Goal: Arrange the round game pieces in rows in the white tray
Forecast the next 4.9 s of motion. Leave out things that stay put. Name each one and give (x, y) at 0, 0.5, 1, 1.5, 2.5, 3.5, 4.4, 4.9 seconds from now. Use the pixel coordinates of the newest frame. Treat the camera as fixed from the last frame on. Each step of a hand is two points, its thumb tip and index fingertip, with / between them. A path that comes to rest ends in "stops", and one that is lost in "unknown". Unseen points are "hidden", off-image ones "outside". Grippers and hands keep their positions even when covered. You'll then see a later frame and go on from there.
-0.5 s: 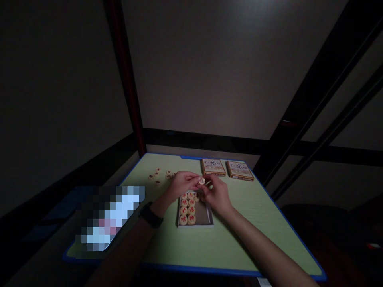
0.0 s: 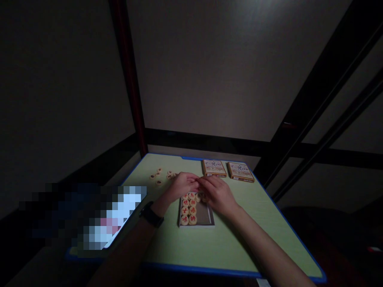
round wooden game piece with black character: (202, 189) (200, 198) hidden hidden (200, 204) stops
round wooden game piece with black character: (153, 175) (153, 175) (153, 175) (153, 175) hidden hidden (207, 179) (209, 182)
round wooden game piece with black character: (159, 182) (159, 182) (159, 182) (159, 182) hidden (160, 179) (185, 180) (201, 181)
left hand: (204, 186)/(201, 182) (198, 189)/(201, 177) (184, 187)/(188, 187) (185, 190)/(187, 191) (172, 172)/(175, 172) (157, 180)/(160, 182) (207, 181)/(213, 177) (201, 184)/(204, 180)
right hand: (203, 188)/(196, 181) (203, 201)/(196, 186) (203, 208)/(196, 202) (202, 205)/(198, 204) (207, 207)/(204, 207) (210, 199)/(205, 200) (211, 178)/(208, 177) (211, 177)/(210, 177)

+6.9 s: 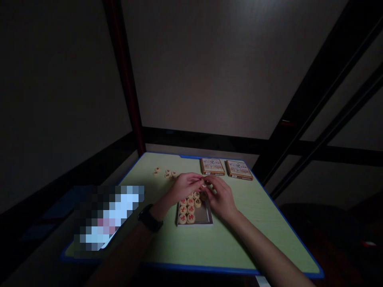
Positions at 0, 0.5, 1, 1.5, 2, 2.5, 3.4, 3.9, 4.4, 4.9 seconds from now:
round wooden game piece with black character: (203, 183) (203, 185) (205, 202) stops
round wooden game piece with black character: hidden hidden hidden hidden hidden (169, 175) (191, 179) (195, 183) (195, 182) (196, 180)
round wooden game piece with black character: hidden hidden hidden hidden hidden (180, 179) (201, 180) (199, 185) (198, 183) (205, 178)
left hand: (207, 184)/(205, 180) (207, 185)/(205, 180) (193, 170)/(193, 170) (195, 172)/(195, 172) (190, 167)/(191, 167) (165, 174)/(169, 174) (193, 183)/(195, 179) (197, 185)/(199, 183) (198, 177)/(198, 184) (198, 175)/(195, 179)
right hand: (205, 187)/(201, 181) (203, 188)/(200, 180) (209, 207)/(205, 202) (207, 205)/(205, 207) (208, 205)/(206, 204) (184, 182)/(179, 181) (200, 183)/(198, 180) (198, 188)/(195, 183) (199, 185)/(196, 182) (205, 180)/(201, 175)

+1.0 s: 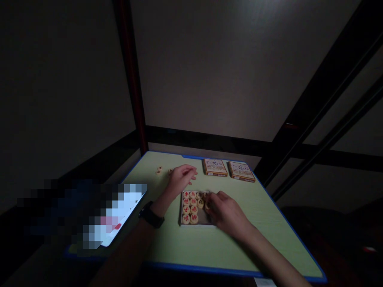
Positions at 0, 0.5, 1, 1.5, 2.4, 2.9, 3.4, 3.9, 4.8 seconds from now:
round wooden game piece with black character: hidden hidden hidden (171, 175) (194, 179) (198, 184) (198, 183) (199, 180) (202, 182)
round wooden game piece with black character: hidden hidden hidden (181, 179) (204, 180) (202, 186) (202, 184) (208, 179) (204, 185)
left hand: (196, 170)/(196, 171) (198, 172)/(198, 173) (194, 167)/(195, 168) (167, 174)/(171, 174) (195, 183)/(197, 179) (200, 186)/(203, 184) (202, 178)/(201, 185) (201, 176)/(199, 180) (204, 179)/(198, 181)
right hand: (211, 208)/(207, 203) (209, 206)/(207, 208) (211, 206)/(208, 205) (187, 182)/(182, 181) (203, 184)/(201, 180) (201, 189)/(198, 184) (203, 186)/(200, 182) (208, 181)/(205, 176) (204, 186)/(202, 182)

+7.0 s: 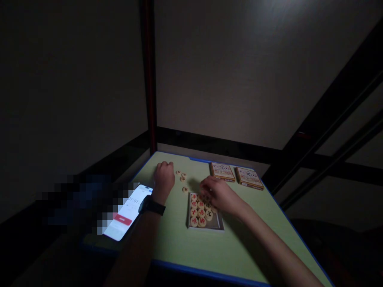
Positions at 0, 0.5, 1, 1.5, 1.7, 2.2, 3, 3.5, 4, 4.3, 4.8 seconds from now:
round wooden game piece with black character: (184, 190) (184, 186) (208, 199) (217, 216) stops
left hand: (168, 169)/(172, 168) (169, 175)/(173, 177) (168, 175)/(172, 176) (173, 175)/(174, 172) (175, 174)/(174, 172) (176, 174)/(174, 173) (175, 175)/(173, 173) (172, 177)/(172, 175) (170, 178)/(175, 176) (174, 180)/(177, 178) (175, 178)/(177, 177)
right hand: (204, 191)/(200, 191) (186, 188)/(183, 189) (213, 201)/(202, 199) (218, 223)/(219, 222) (217, 222)/(219, 220) (226, 223)/(222, 221) (222, 222)/(221, 220) (222, 216)/(220, 213) (192, 175)/(182, 174) (189, 177)/(181, 176) (190, 176)/(186, 177)

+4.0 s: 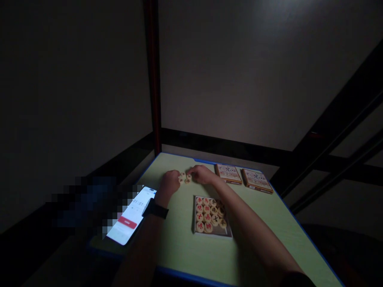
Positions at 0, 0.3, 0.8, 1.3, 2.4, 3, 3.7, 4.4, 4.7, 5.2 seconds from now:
round wooden game piece with black character: (189, 175) (190, 176) (191, 175) (221, 219) stops
round wooden game piece with black character: (183, 174) (183, 174) (182, 173) (187, 174) (183, 169) (173, 162) (207, 189) (210, 191) stops
round wooden game piece with black character: (187, 180) (187, 180) (187, 180) (187, 180) (187, 180) (182, 176) (209, 186) (214, 189) stops
left hand: (175, 180)/(180, 178) (179, 182)/(182, 180) (180, 180)/(181, 179) (186, 176)/(188, 176) (181, 170)/(186, 167) (172, 165)/(176, 159) (212, 188)/(214, 186) (212, 191)/(213, 190) (212, 190)/(210, 187) (213, 189)/(208, 187)
right hand: (197, 177)/(186, 175) (194, 179)/(186, 178) (195, 178)/(191, 179) (223, 224)/(219, 220) (206, 185)/(200, 184) (184, 178)/(180, 177) (210, 190)/(206, 186) (210, 193)/(209, 190) (214, 192)/(212, 188) (210, 195)/(208, 190)

